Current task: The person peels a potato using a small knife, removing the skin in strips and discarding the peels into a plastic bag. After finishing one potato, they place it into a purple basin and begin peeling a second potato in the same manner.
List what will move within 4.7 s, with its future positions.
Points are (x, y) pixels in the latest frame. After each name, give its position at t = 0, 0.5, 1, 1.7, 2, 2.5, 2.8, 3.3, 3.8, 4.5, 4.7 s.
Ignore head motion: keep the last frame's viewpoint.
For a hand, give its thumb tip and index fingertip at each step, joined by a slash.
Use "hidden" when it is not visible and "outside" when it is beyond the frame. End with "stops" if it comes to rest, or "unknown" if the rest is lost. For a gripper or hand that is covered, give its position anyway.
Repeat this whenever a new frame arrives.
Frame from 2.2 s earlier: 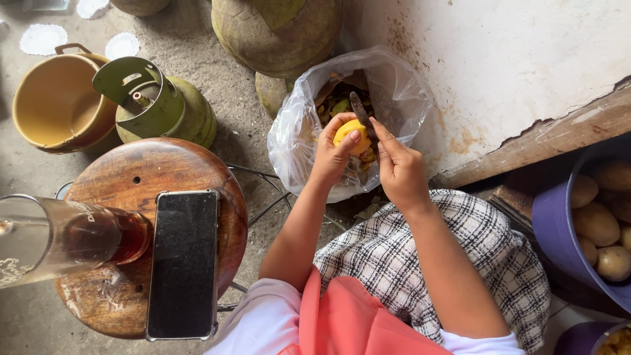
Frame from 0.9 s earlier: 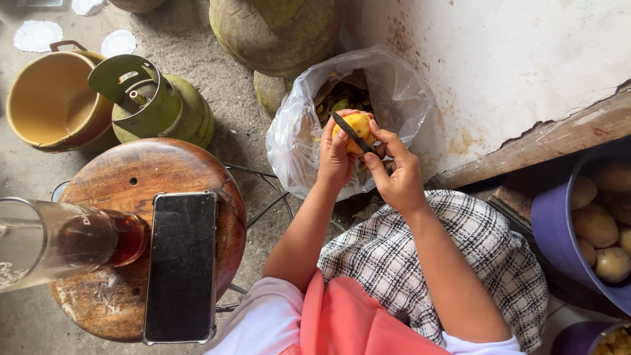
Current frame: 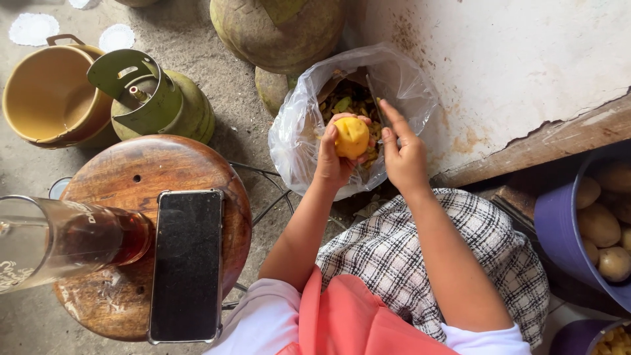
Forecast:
large peeled yellow potato: (350, 137) (333, 137) (339, 129) (375, 120) (371, 128) (376, 134) (377, 131) (374, 128) (352, 123) stops
small dark knife: (381, 114) (387, 112) (390, 114) (410, 142) (409, 148) (399, 141) (399, 144) (395, 148) (364, 149) stops
left hand: (333, 126)/(351, 118) (310, 121)/(339, 122) (318, 117)/(342, 106) (360, 127)/(354, 98) (358, 127)/(358, 104) (368, 132)/(369, 112) (370, 133)/(368, 113) (373, 135)/(368, 110) (325, 124)/(346, 105) (323, 128)/(342, 101) (326, 129)/(343, 103)
right hand: (382, 128)/(383, 98) (384, 122)/(387, 98) (388, 127)/(388, 108) (392, 132)/(394, 112) (391, 143)/(387, 128) (374, 152)/(388, 130) (377, 149)/(389, 138) (373, 151)/(389, 142) (369, 156)/(376, 119) (362, 157)/(371, 120) (363, 156)/(371, 121)

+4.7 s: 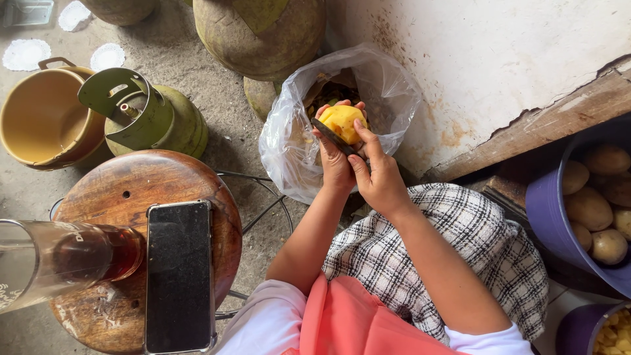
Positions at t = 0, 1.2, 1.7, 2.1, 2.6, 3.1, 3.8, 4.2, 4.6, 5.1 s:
large peeled yellow potato: (342, 123) (348, 126) (341, 127) (334, 133) (338, 135) (339, 139) (337, 131) (343, 130) (333, 128) (332, 130)
small dark knife: (348, 150) (353, 141) (349, 139) (367, 116) (354, 135) (345, 142) (377, 120) (393, 138) (355, 139) (353, 141)
left hand: (313, 132)/(329, 105) (332, 133)/(335, 109) (328, 135)/(327, 117) (298, 129)/(324, 112) (314, 124)/(330, 111) (317, 123)/(338, 120) (319, 125)/(328, 111) (331, 124)/(329, 122) (322, 119)/(323, 121) (320, 120)/(321, 124)
right hand: (351, 156)/(357, 121) (357, 147)/(364, 118) (354, 150)/(348, 123) (368, 127)/(371, 106) (357, 140)/(352, 113) (350, 151)/(342, 125) (377, 132)/(375, 109) (377, 133)/(381, 117) (360, 148)/(352, 122) (358, 151)/(349, 126)

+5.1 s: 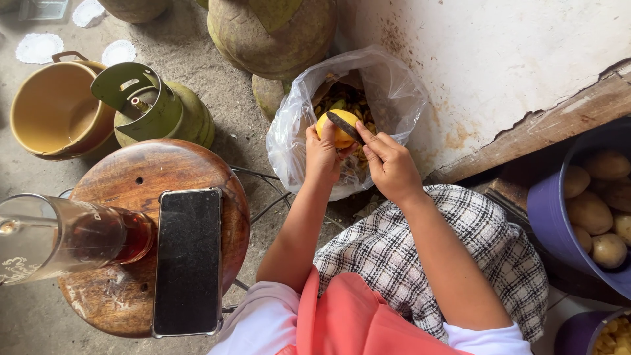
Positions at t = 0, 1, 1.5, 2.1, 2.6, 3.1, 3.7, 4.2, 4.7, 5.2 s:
large peeled yellow potato: (338, 128) (338, 126) (355, 134) (338, 126) (342, 128) (347, 127) (339, 124) stops
small dark knife: (360, 138) (353, 137) (371, 119) (361, 128) (362, 127) (365, 124) (357, 140) (359, 139) (361, 135) (367, 111)
left hand: (327, 118)/(327, 122) (320, 120)/(326, 113) (343, 125)/(343, 117) (326, 122)/(324, 113) (336, 124)/(330, 114) (340, 122)/(337, 112) (320, 121)/(323, 112) (325, 122)/(328, 112) (337, 124)/(331, 115) (314, 123)/(332, 109)
right hand: (364, 148)/(357, 123) (361, 150)/(353, 124) (375, 131)/(371, 108) (368, 142)/(362, 114) (370, 141)/(365, 111) (373, 137)/(367, 110) (359, 148)/(360, 118) (359, 147)/(363, 124) (363, 144)/(361, 121) (371, 127)/(370, 106)

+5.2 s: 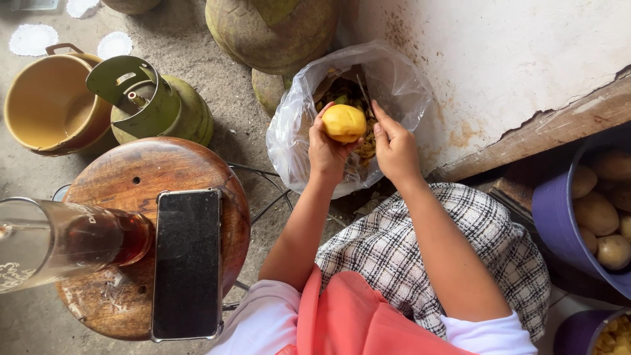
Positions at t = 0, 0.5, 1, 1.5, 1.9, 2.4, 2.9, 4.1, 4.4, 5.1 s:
large peeled yellow potato: (344, 123) (347, 123) (343, 127) (339, 125) (386, 110) (413, 124) (429, 140) (602, 196) stops
small dark knife: (371, 106) (379, 117) (379, 131) (392, 137) (417, 124) (441, 131) (467, 140) outside outside (491, 152)
small brown potato: hidden hidden hidden hidden hidden hidden hidden (603, 168) (617, 170) (429, 170)
left hand: (316, 118)/(334, 104) (323, 113)/(341, 115) (312, 116)/(339, 104) (306, 113)/(349, 118) (336, 111)/(360, 94) (399, 133)/(395, 103) (402, 124)/(404, 122) (473, 157)/(472, 151) (473, 163)/(471, 157) (428, 141)/(448, 153)
right hand: (375, 123)/(373, 101) (372, 130)/(380, 108) (365, 148)/(363, 124) (375, 140)/(381, 118) (413, 120)/(398, 108) (444, 126)/(421, 109) (446, 145)/(433, 113) (604, 182)/(623, 157) (610, 186)/outside (470, 179)/(470, 147)

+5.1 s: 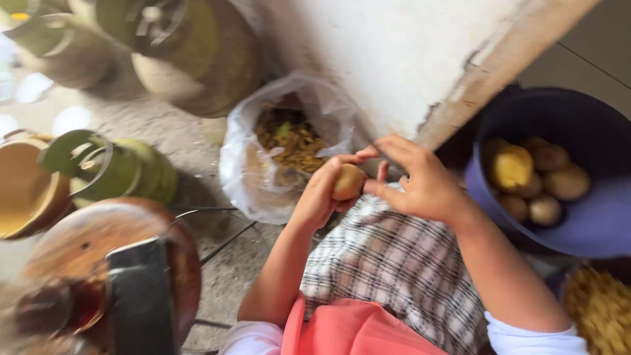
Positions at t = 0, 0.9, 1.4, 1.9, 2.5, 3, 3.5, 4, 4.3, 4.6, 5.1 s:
small dark knife: (383, 156) (266, 168) (275, 154) (270, 164) (275, 159) (288, 140) (280, 153) (288, 153) (293, 138) (294, 128) (275, 156)
small brown potato: (346, 181) (266, 150) (273, 153) (268, 148) (266, 146) (284, 151) (276, 155) (278, 157) (292, 159) (280, 150) (273, 146)
left hand: (336, 155)/(361, 160) (245, 145)/(266, 144) (256, 145)/(272, 142) (250, 142)/(266, 144) (250, 142)/(266, 139) (270, 141)/(282, 138) (260, 141)/(270, 143) (264, 142)/(272, 147) (279, 143)/(288, 144) (259, 138)/(277, 130) (253, 135)/(271, 134)
right hand: (372, 186)/(363, 156) (282, 179)/(262, 157) (286, 165)/(271, 144) (283, 175)/(265, 153) (287, 171)/(271, 150) (296, 151)/(284, 132) (292, 164)/(276, 143) (296, 162)/(284, 144) (303, 148)/(294, 130) (306, 141)/(287, 121) (286, 167)/(269, 145)

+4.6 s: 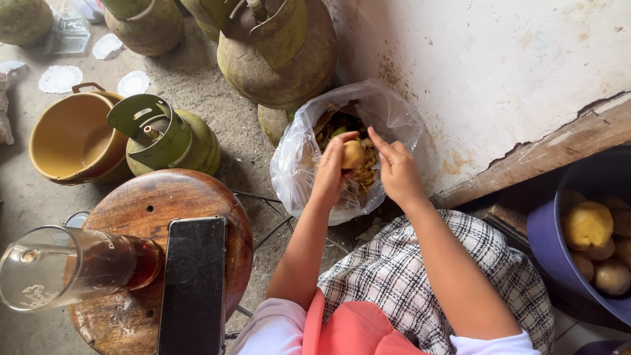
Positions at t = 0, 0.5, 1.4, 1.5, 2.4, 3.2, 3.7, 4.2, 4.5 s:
small dark knife: (373, 138) (351, 159) (360, 156) (359, 154) (358, 156) (382, 137) (354, 161) (354, 161) (363, 151)
small brown potato: (352, 155) (343, 150) (348, 149) (348, 149) (345, 147) (350, 150) (338, 147) (346, 147) (349, 146)
left hand: (337, 139)/(354, 136) (329, 135)/(343, 138) (335, 137)/(343, 141) (336, 138)/(344, 141) (330, 139)/(340, 139) (328, 137)/(350, 129) (319, 133)/(342, 141) (328, 138)/(343, 140) (332, 134)/(348, 142)
right hand: (380, 154)/(369, 130) (359, 172)/(350, 148) (365, 168)/(360, 145) (366, 166)/(361, 144) (363, 170)/(358, 147) (383, 149)/(383, 128) (361, 172)/(354, 148) (363, 174)/(358, 149) (371, 168)/(366, 144)

